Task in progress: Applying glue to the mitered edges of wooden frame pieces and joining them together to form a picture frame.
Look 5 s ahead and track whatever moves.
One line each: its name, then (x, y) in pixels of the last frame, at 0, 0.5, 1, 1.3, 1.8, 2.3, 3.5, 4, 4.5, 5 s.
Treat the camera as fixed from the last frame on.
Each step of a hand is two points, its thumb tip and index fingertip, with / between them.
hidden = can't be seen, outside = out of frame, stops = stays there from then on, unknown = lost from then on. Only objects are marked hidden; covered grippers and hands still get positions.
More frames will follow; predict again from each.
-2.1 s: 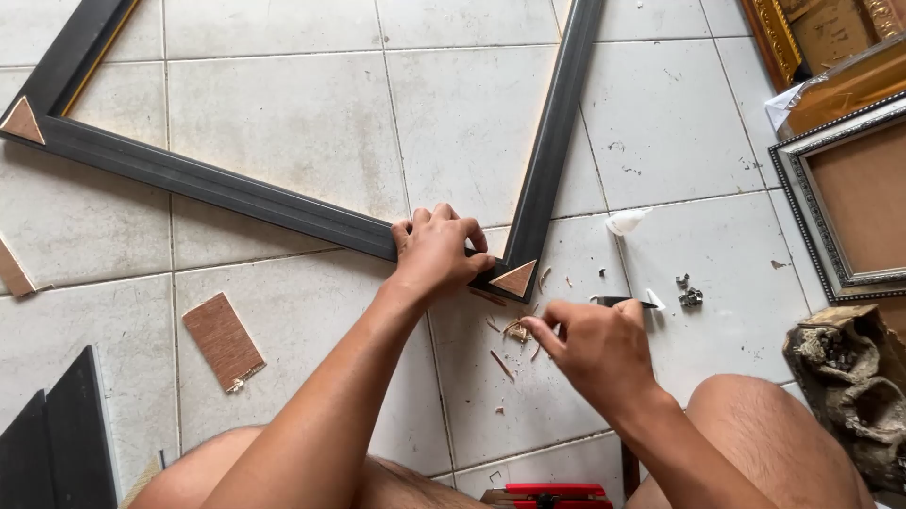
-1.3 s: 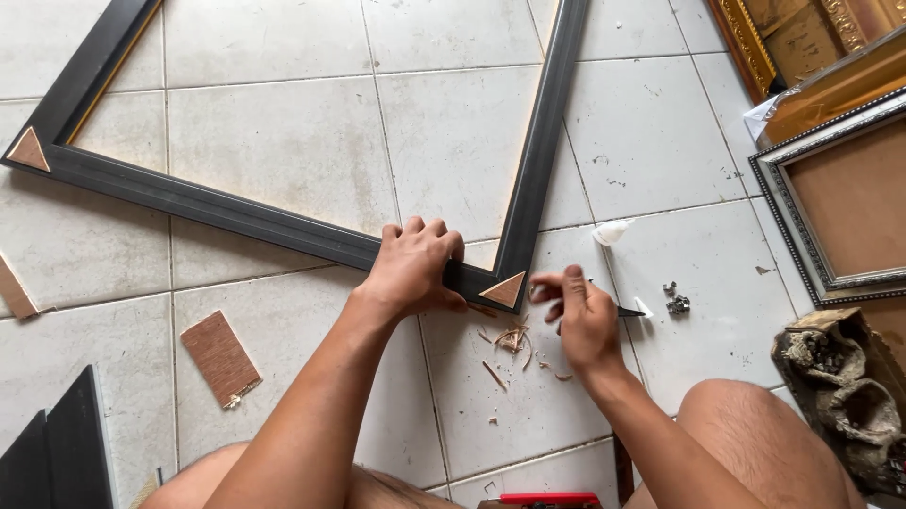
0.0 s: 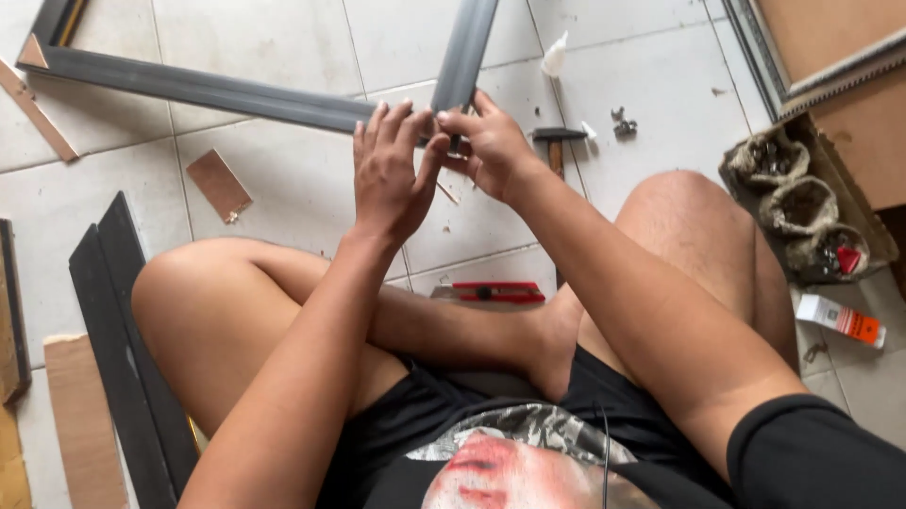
assembled beige and gold picture frame with black back: (241, 96) (249, 115) (269, 106) (300, 35) (191, 78) (6, 152) (108, 239) outside outside outside
left hand: (445, 140)/(428, 113) (459, 35)/(429, 36) outside outside outside outside outside outside outside outside
right hand: (446, 116)/(445, 92) (445, 121)/(460, 45) (447, 97)/(460, 5) (423, 92)/outside (217, 104)/outside outside unknown

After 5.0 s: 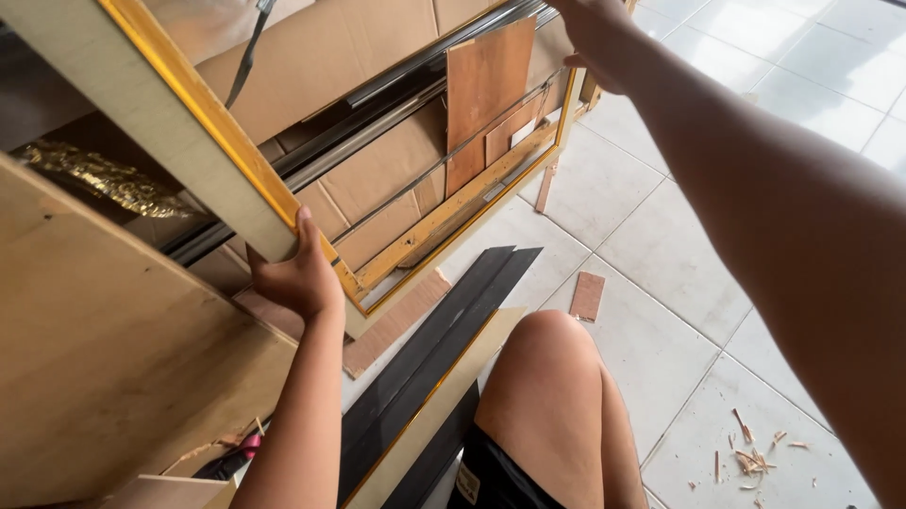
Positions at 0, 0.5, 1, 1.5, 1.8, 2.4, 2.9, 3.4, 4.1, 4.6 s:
assembled beige and gold picture frame with black back: (464, 230) (472, 251) (472, 284) (470, 299) (497, 269) stops
long beige molding strip with gold edge: (413, 346) (413, 346) (413, 346) (413, 346) (413, 346) (413, 346) (362, 440) (590, 301) (795, 282) (762, 251)
left hand: (300, 216)/(273, 233) (317, 244)/(263, 252) (228, 120)/(85, 112) (78, 7)/outside (261, 177)/(198, 147) (384, 444)/(354, 419) (391, 420)/(379, 415) (615, 340)/(606, 279) (807, 341)/(766, 342) (761, 347)/(725, 315)
right hand: (551, 12)/(551, 10) outside outside outside (480, 54)/(478, 39) (427, 410)/(414, 376) (420, 382)/(438, 403) (654, 237)/(624, 252) (809, 359)/(788, 352) (791, 406)/(800, 413)

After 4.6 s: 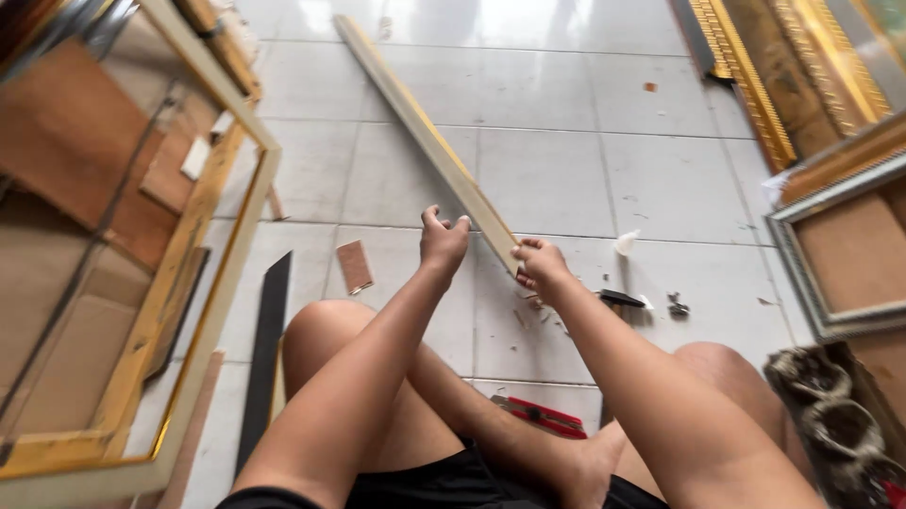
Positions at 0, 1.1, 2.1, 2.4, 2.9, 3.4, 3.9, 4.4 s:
long beige molding strip with gold edge: (429, 144) (401, 143) (401, 143) (401, 143) (432, 122) (425, 108) (419, 120) (426, 131)
short beige molding strip with gold edge: hidden outside (233, 442) (489, 276) (607, 175) (582, 113) (601, 121) (605, 129)
left hand: (463, 223)/(435, 213) outside (321, 234)/(276, 203) (501, 202)/(493, 190) (505, 264)/(518, 222) (520, 236)/(522, 204) (537, 247)/(533, 216) (534, 256)/(537, 224)
right hand: (514, 247)/(527, 244) (214, 479)/(219, 457) (271, 407)/(282, 404) (490, 257)/(487, 272) (587, 234)/(596, 236) (561, 224)/(559, 206) (557, 220)/(556, 212) (557, 227)/(554, 218)

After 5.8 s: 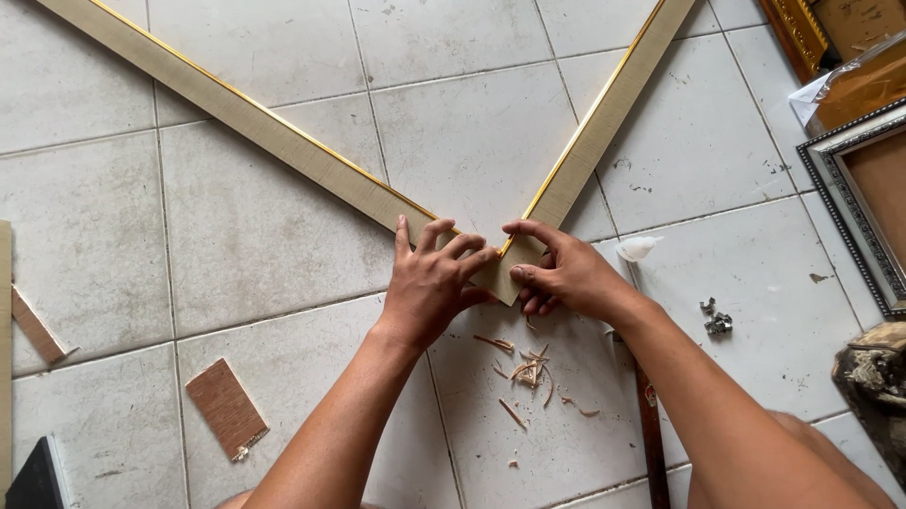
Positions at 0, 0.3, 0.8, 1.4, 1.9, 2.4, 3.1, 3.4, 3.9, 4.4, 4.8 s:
long beige molding strip with gold edge: (269, 134) (267, 134) (275, 137) (281, 138) (281, 140) (277, 139) (268, 143) (284, 154) (293, 158) stops
small white glue bottle: (636, 249) (636, 249) (636, 249) (636, 249) (636, 249) (636, 249) (636, 249) (636, 249) (643, 247) (553, 326) (544, 324)
left hand: (487, 297)/(493, 251) (489, 299)/(490, 253) (486, 300)/(495, 250) (484, 300)/(496, 248) (484, 299)/(496, 252) (487, 299)/(503, 256) (476, 294)/(519, 284) stops
right hand: (514, 271)/(508, 233) (517, 270)/(511, 231) (527, 258)/(504, 237) (533, 262)/(506, 242) (532, 264)/(506, 238) (527, 261)/(506, 228) (541, 309)/(559, 238) (643, 277)/(663, 258) (619, 251)/(614, 238) (544, 343)/(544, 336) (532, 339)/(539, 339)

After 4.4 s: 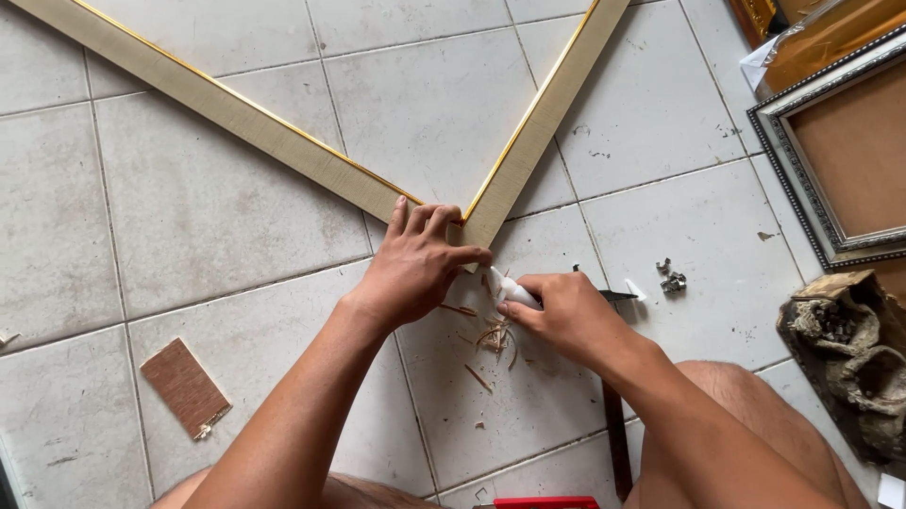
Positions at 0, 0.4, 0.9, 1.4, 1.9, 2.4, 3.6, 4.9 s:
small white glue bottle: (515, 293) (506, 291) (506, 291) (507, 288) (561, 255) (617, 211) (604, 211) (604, 211)
left hand: (459, 269)/(483, 257) (459, 268)/(485, 255) (460, 267)/(484, 255) (459, 267)/(485, 254) (460, 268)/(485, 255) (460, 267)/(485, 255) (457, 269)/(478, 258) (441, 268)/(466, 218)
right hand: (507, 310)/(507, 304) (496, 306)/(503, 307) (496, 305)/(504, 306) (496, 302)/(505, 303) (549, 265)/(551, 263) (607, 224)/(622, 201) (510, 292)/(513, 291) (504, 296)/(508, 297)

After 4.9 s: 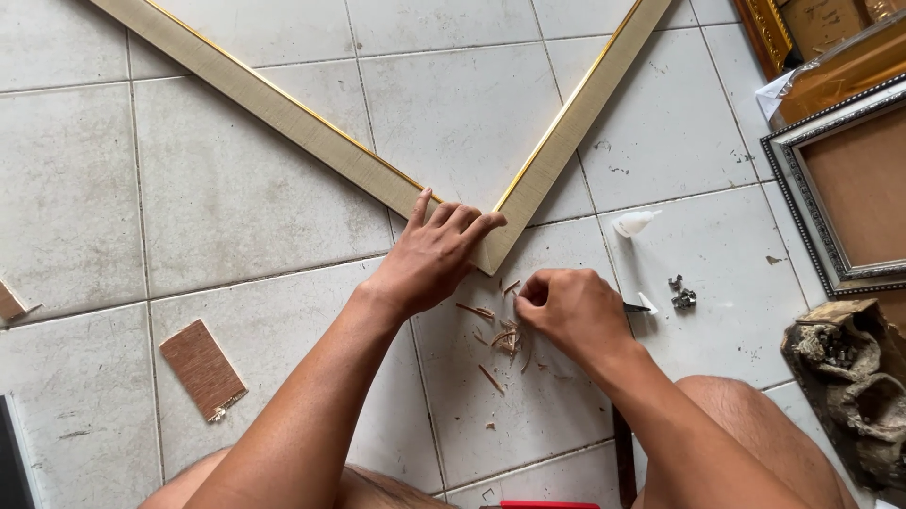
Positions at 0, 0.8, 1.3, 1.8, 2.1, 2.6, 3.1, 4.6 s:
thin wood sliver: (515, 294) (506, 266) (494, 275) (501, 269) (494, 274) (494, 275) (493, 274) (500, 286)
left hand: (463, 267)/(493, 219) (467, 269)/(483, 222) (468, 270)/(482, 222) (467, 269)/(482, 225) (467, 269)/(481, 225) (467, 269)/(482, 223) (468, 269)/(483, 222) (490, 286)/(480, 196)
right hand: (525, 298)/(528, 300) (511, 272)/(508, 261) (505, 284)/(503, 279) (504, 274)/(504, 276) (503, 277)/(503, 278) (502, 283)/(503, 282) (504, 278)/(504, 276) (502, 290)/(509, 312)

